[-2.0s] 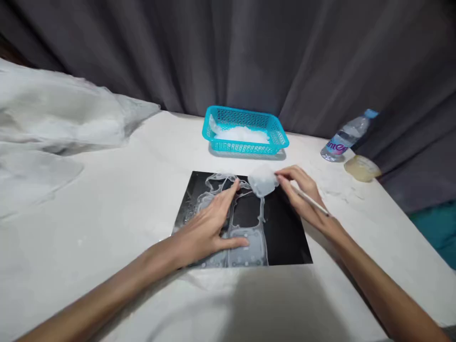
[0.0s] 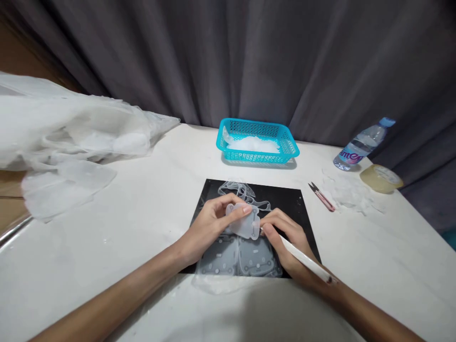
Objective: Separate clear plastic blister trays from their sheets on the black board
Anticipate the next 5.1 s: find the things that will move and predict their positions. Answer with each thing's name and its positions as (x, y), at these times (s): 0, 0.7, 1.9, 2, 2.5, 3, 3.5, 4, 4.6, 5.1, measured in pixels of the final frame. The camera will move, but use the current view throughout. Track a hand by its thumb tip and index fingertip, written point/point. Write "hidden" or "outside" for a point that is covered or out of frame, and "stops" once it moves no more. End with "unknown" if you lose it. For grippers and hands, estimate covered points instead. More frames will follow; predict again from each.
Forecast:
white craft knife: (303, 258) (303, 269) (317, 236) (318, 212) (299, 150) (263, 240) (258, 245) (256, 246) (259, 255) (257, 255)
clear plastic blister tray: (244, 220) (257, 228) (259, 212) (267, 187) hidden hidden hidden hidden hidden hidden
clear plastic sheet with cutouts: (238, 237) (238, 237) (238, 237) (238, 237) (238, 237) (235, 231) (226, 231) stops
left hand: (254, 207)/(248, 216) (259, 234)/(257, 231) (252, 227)/(250, 219) (249, 255)/(251, 221) (246, 254)/(250, 214) (226, 248)/(233, 211) stops
right hand: (265, 226)/(256, 234) (273, 231)/(266, 224) (277, 211)/(275, 214) (284, 184)/(284, 187) (278, 140)/(277, 148) (233, 242)/(234, 240) (232, 243)/(225, 240) (230, 242)/(223, 240) (235, 242)/(228, 240) (229, 242)/(224, 241)

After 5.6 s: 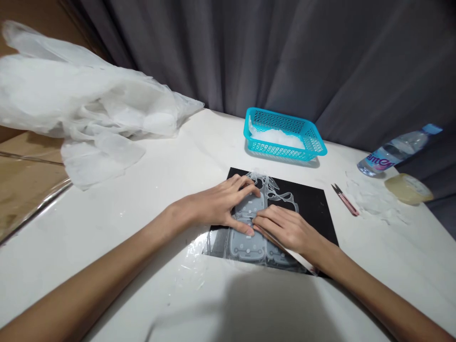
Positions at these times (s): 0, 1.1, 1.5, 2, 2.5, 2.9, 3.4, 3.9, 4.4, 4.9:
white craft knife: (291, 254) (317, 204) (298, 221) (298, 219) (289, 213) (340, 236) (317, 234) (314, 142) (332, 241) (331, 246)
clear plastic blister tray: (249, 207) (246, 186) (247, 202) (250, 203) (218, 253) (242, 228) (259, 216) hidden hidden hidden
clear plastic sheet with cutouts: (266, 211) (266, 211) (266, 211) (268, 217) (266, 213) (268, 213) (270, 227) (263, 208) (263, 200) (265, 189)
left hand: (255, 233)/(261, 199) (267, 191)/(259, 188) (268, 199)/(259, 194) (267, 191)/(258, 190) (237, 265)/(238, 244) (260, 229)/(250, 218) (266, 205)/(256, 206) (272, 244)/(270, 197) (268, 202)/(267, 184) (282, 233)/(281, 214)
right hand: (261, 228)/(254, 225) (285, 180)/(272, 180) (267, 200)/(264, 202) (267, 206)/(265, 199) (273, 193)/(274, 199) (301, 188)/(299, 212) (276, 206)/(274, 211) (303, 124)/(302, 134) (298, 230)/(290, 229) (297, 239)/(291, 236)

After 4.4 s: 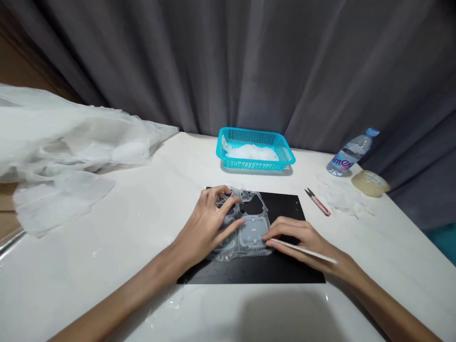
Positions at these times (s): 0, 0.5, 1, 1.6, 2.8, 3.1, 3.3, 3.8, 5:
white craft knife: (302, 250) (302, 256) (299, 257) (298, 263) (302, 280) (314, 216) (305, 234) (291, 241) (284, 250)
clear plastic blister tray: (253, 232) (253, 232) (253, 232) (253, 232) (257, 231) (264, 202) (248, 219) (245, 223) (242, 229)
clear plastic sheet with cutouts: (239, 219) (241, 207) (241, 207) (241, 207) (241, 207) (247, 218) (251, 223) (247, 235) (244, 242)
left hand: (243, 221)/(241, 202) (259, 250)/(259, 229) (263, 252)/(260, 226) (261, 250)/(260, 225) (263, 251)/(261, 217) (261, 252)/(254, 197) (263, 236)/(250, 186) (257, 217)/(248, 212) (257, 223)/(239, 219)
right hand: (271, 245)/(264, 244) (272, 254)/(267, 251) (273, 256)/(268, 256) (269, 255)/(263, 255) (270, 245)/(258, 239) (284, 198)/(276, 195) (273, 228)/(258, 218) (264, 222)/(258, 213) (256, 233)/(252, 223)

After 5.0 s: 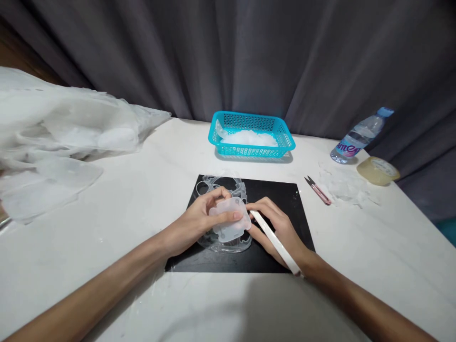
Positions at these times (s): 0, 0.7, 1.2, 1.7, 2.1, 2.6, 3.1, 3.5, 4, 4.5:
white craft knife: (275, 241) (293, 215) (306, 252) (300, 276) (301, 278) (304, 145) (299, 191) (287, 222) (281, 230) (277, 236)
clear plastic blister tray: (230, 219) (219, 273) (229, 246) (241, 235) (246, 234) (272, 129) (264, 122) hidden hidden hidden
clear plastic blister tray: hidden (258, 215) (259, 213) (259, 213) (259, 213) (262, 213) (252, 208) (246, 204) stops
clear plastic sheet with cutouts: (232, 233) (240, 197) (242, 193) (242, 193) (242, 193) (245, 194) (238, 189) (236, 188) stops
left hand: (245, 213)/(228, 209) (232, 287)/(227, 256) (244, 242)/(233, 234) (243, 233)/(238, 231) (244, 237)/(241, 235) (256, 234)/(258, 210) (245, 221)/(245, 198) (238, 217)/(242, 209) (246, 239)/(247, 222) (246, 238)/(247, 223)
right hand: (247, 224)/(241, 214) (269, 196)/(269, 204) (271, 216)/(268, 218) (257, 235)/(253, 237) (260, 236)/(255, 236) (282, 125)/(283, 129) (268, 185)/(261, 182) (258, 221)/(257, 223) (253, 223)/(250, 221) (251, 222)/(247, 222)

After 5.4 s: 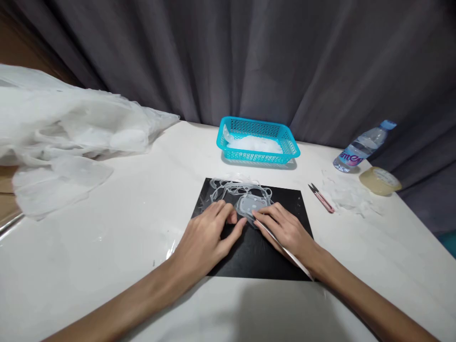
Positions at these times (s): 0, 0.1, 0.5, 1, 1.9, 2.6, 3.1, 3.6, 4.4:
white craft knife: (285, 250) (286, 250) (330, 191) (308, 222) (287, 234) (294, 201) (303, 207) (385, 179) (316, 190)
clear plastic blister tray: (251, 207) (251, 205) (294, 179) (247, 220) (230, 213) (224, 236) (225, 232) (230, 213) hidden
clear plastic sheet with cutouts: (239, 192) (238, 192) (261, 202) (253, 198) (254, 201) (263, 199) (265, 199) (346, 200) hidden
left hand: (244, 220)/(235, 225) (248, 217)/(238, 229) (239, 226)/(237, 238) (253, 224)/(253, 209) (249, 215)/(238, 214) (242, 245)/(231, 242) (238, 228)/(233, 234) (237, 203)/(238, 214) (163, 143)/(159, 141)
right hand: (259, 223)/(250, 215) (260, 224)/(250, 214) (302, 173)/(298, 177) (263, 216)/(247, 206) (252, 214)/(252, 219) (275, 183)/(276, 188) (277, 189)/(274, 192) (359, 175)/(371, 179) (308, 184)/(308, 183)

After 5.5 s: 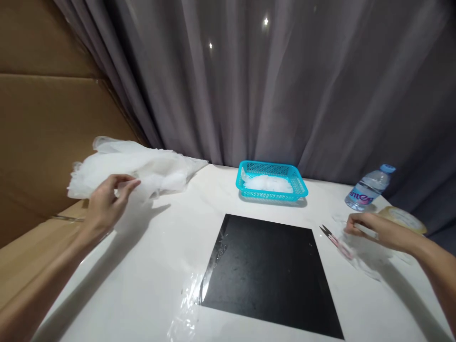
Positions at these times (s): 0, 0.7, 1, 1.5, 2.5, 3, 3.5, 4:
white craft knife: (365, 230) (336, 228) (333, 228) (331, 228) (297, 237) (426, 253) (316, 238) (319, 233)
full sheet of clear blister trays: hidden hidden (151, 167) (151, 168) (223, 200) (261, 224) (263, 258) (267, 266)
left hand: (137, 181)/(133, 181) (151, 155)/(146, 163) (158, 154)/(147, 157) (144, 143)/(140, 152) (222, 142)/(216, 144) unknown
right hand: (344, 223)/(356, 230) (317, 212)/(320, 220) (315, 212)/(317, 219) (313, 212)/(316, 220) (261, 222)/(264, 221) (335, 203)/(336, 210) (286, 221)/(282, 225) (289, 213)/(287, 217)

